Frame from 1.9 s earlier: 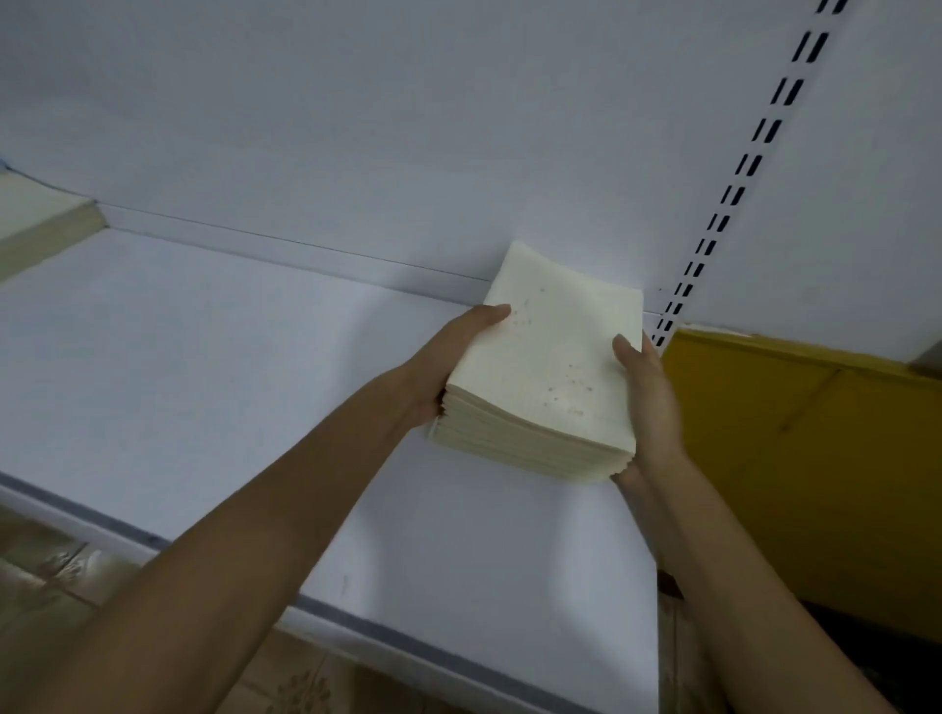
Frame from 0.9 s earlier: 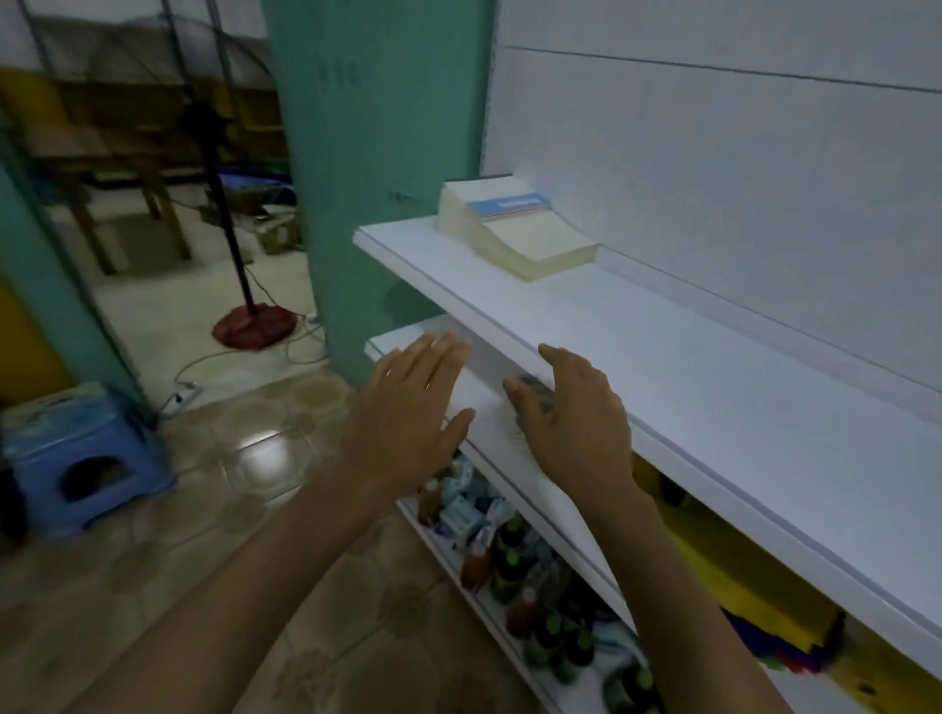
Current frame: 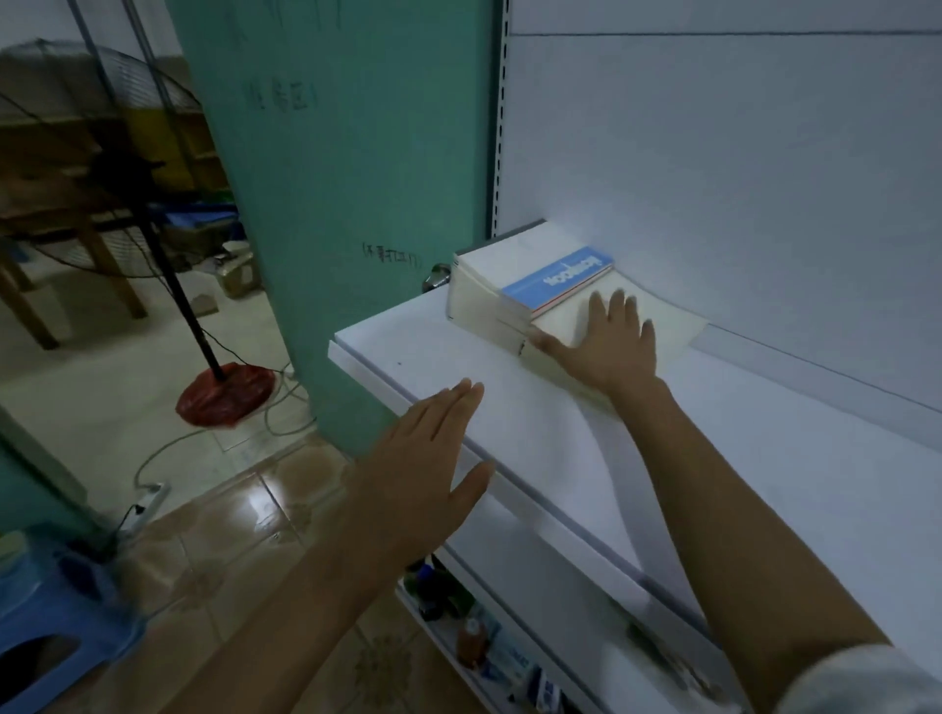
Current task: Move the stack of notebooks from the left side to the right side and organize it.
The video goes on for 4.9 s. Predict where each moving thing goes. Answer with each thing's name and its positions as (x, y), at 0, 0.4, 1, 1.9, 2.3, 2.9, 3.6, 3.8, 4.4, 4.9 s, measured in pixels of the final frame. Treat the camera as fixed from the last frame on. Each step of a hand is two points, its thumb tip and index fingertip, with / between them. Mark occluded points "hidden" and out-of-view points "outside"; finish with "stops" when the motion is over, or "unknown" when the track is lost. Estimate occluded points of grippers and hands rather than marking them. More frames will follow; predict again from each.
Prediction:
pair of cream notebooks with green Cancer cover: (626, 324) (618, 337) (564, 331) (517, 329) (512, 328) (728, 699) hidden hidden hidden hidden
left hand: (493, 457)/(479, 380) (494, 327)/(513, 350) (491, 320)/(497, 311) (428, 282)/(458, 306) (450, 308)/(450, 309) (500, 595)/(560, 603) unknown
right hand: (534, 337)/(600, 294) (538, 347)/(590, 322) (572, 319)/(580, 306) (431, 353)/(458, 328) (460, 331)/(499, 325) outside unknown

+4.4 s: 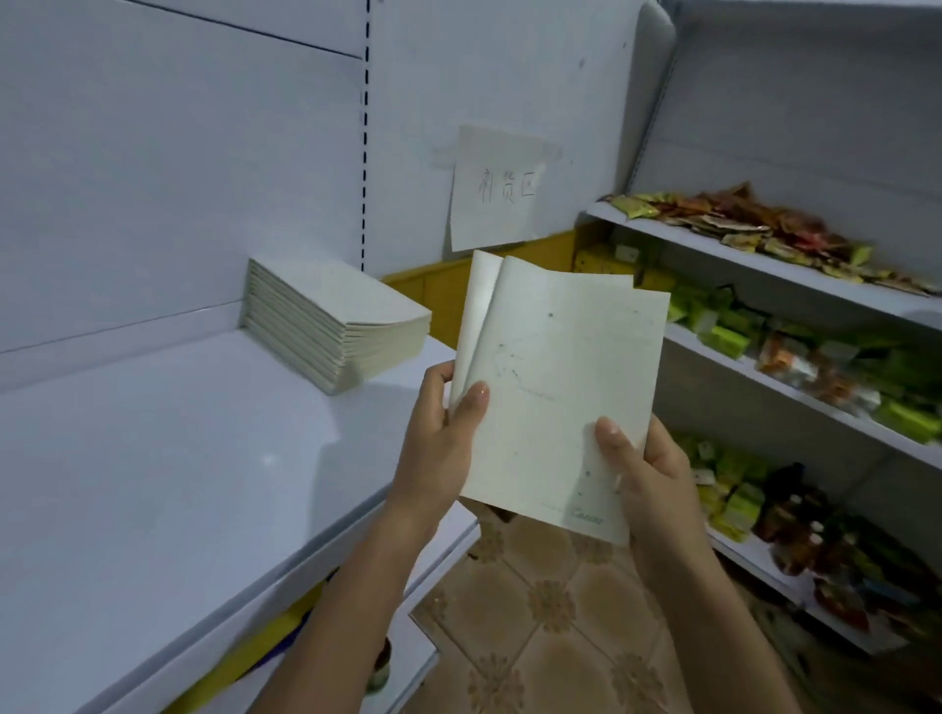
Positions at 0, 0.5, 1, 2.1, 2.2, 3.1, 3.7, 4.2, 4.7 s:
pair of cream notebooks with green Cancer cover: (556, 395) (419, 299) (373, 270) (350, 295) (347, 293) (341, 298) (330, 279) stops
left hand: (485, 379)/(482, 367) (366, 300)/(364, 278) (331, 283)/(321, 243) (365, 291)/(307, 272) (352, 287)/(299, 272) (338, 302)/(290, 294) (385, 342)/(285, 325) unknown
right hand: (606, 415)/(601, 392) (454, 310)/(454, 293) (408, 265)/(402, 264) (367, 286)/(355, 268) (368, 284)/(354, 267) (368, 287)/(356, 272) (394, 283)/(382, 258) outside unknown

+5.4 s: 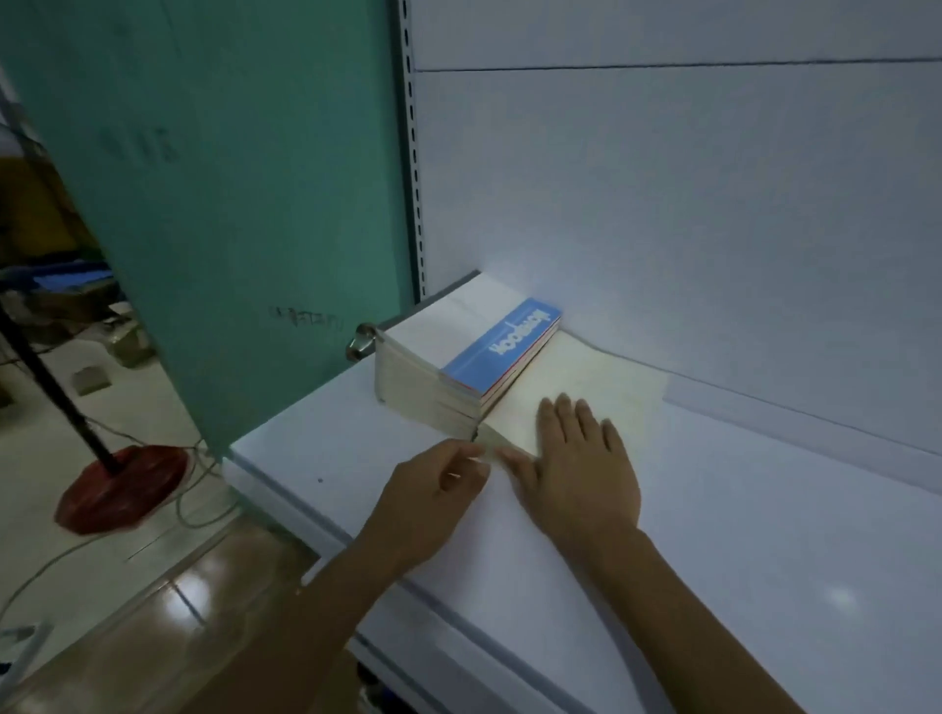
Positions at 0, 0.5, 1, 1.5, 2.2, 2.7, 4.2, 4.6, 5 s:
pair of cream notebooks with pink constellation cover: (586, 390) (557, 431) (475, 397) (464, 383) (462, 391) (456, 413) hidden hidden hidden
left hand: (483, 465)/(487, 453) (467, 410)/(498, 447) (393, 407)/(408, 405) (383, 399)/(400, 398) (389, 421)/(395, 404) (385, 436)/(397, 425) unknown
right hand: (508, 438)/(548, 392) (445, 488)/(508, 443) (541, 465)/(562, 419) (580, 397)/(582, 416) (345, 456)/(404, 434) (366, 488)/(420, 449) unknown

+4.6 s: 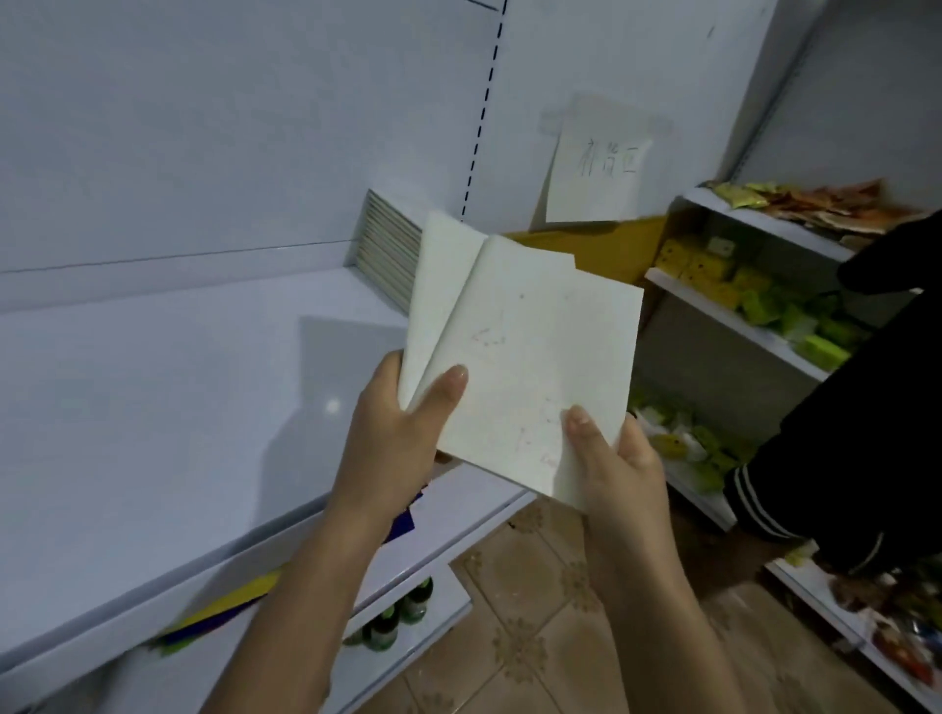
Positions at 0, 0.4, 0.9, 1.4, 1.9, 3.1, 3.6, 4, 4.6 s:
pair of cream notebooks with pink constellation cover: (523, 361) (512, 277) (481, 221) (447, 237) (444, 245) (454, 227) stops
left hand: (458, 364)/(449, 361) (488, 270)/(469, 278) (460, 221)/(430, 219) (452, 230)/(439, 218) (436, 225)/(446, 233) (377, 248)/(327, 175) unknown
right hand: (577, 404)/(575, 383) (560, 299)/(554, 298) (518, 222)/(511, 216) (478, 236)/(467, 234) (476, 235)/(454, 245) (439, 222)/(434, 170) outside outside outside

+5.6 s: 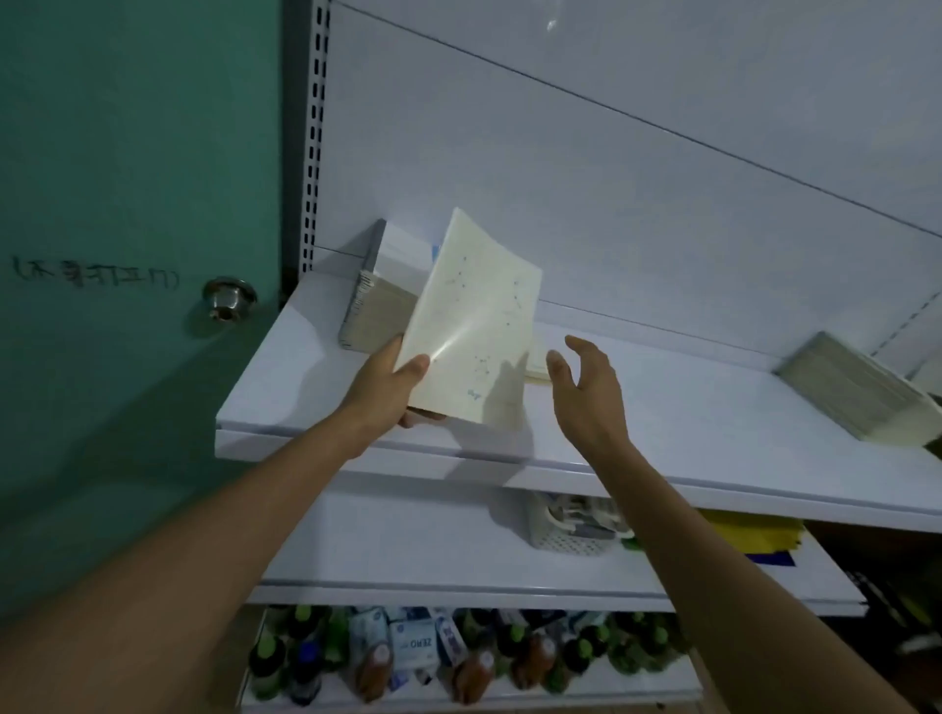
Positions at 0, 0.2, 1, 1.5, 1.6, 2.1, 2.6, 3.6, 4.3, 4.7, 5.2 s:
pair of cream notebooks with blue and green constellation covers: (474, 321) (454, 324) (427, 317) (451, 323) (451, 323) (446, 320) (484, 347) outside outside outside (940, 379)
left hand: (422, 351)/(430, 336) (408, 352)/(416, 341) (389, 344)/(391, 334) (403, 328)/(397, 327) (427, 345)/(401, 330) (429, 360)/(396, 338) (445, 389)/(436, 359) outside outside outside (904, 376)/(877, 353)
right hand: (553, 353)/(567, 335) (532, 358)/(546, 335) (481, 348)/(485, 341) (414, 393)/(435, 353) (416, 390)/(436, 354) (428, 384)/(432, 361) (536, 405)/(546, 394) outside outside outside outside/(910, 377)

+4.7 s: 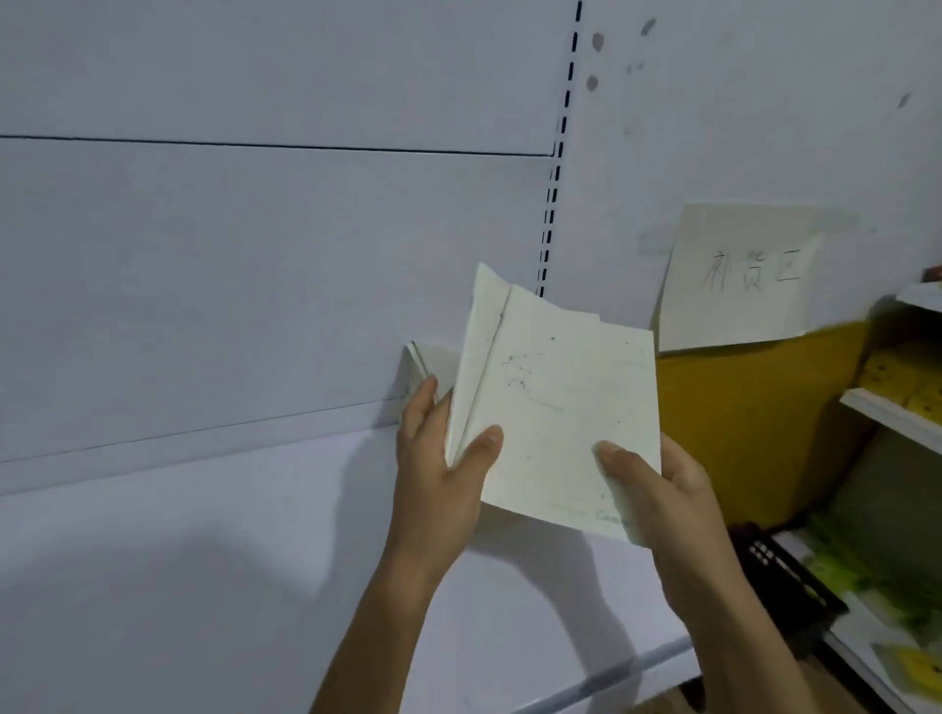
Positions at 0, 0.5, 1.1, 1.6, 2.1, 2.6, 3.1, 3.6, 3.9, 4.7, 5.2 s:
pair of cream notebooks with blue and green constellation covers: (559, 409) (485, 409) (465, 410) (462, 410) (462, 412) (474, 399) (511, 365) stops
left hand: (496, 425)/(479, 381) (470, 403)/(434, 373) (540, 449)/(450, 388) (519, 447)/(453, 392) (528, 458)/(463, 395) (534, 459)/(452, 393) outside unknown
right hand: (603, 443)/(597, 423) (546, 388)/(521, 386) (536, 363)/(519, 362) (529, 379)/(524, 359) (530, 382)/(514, 366) (554, 372)/(550, 341) outside/(180, 650) unknown

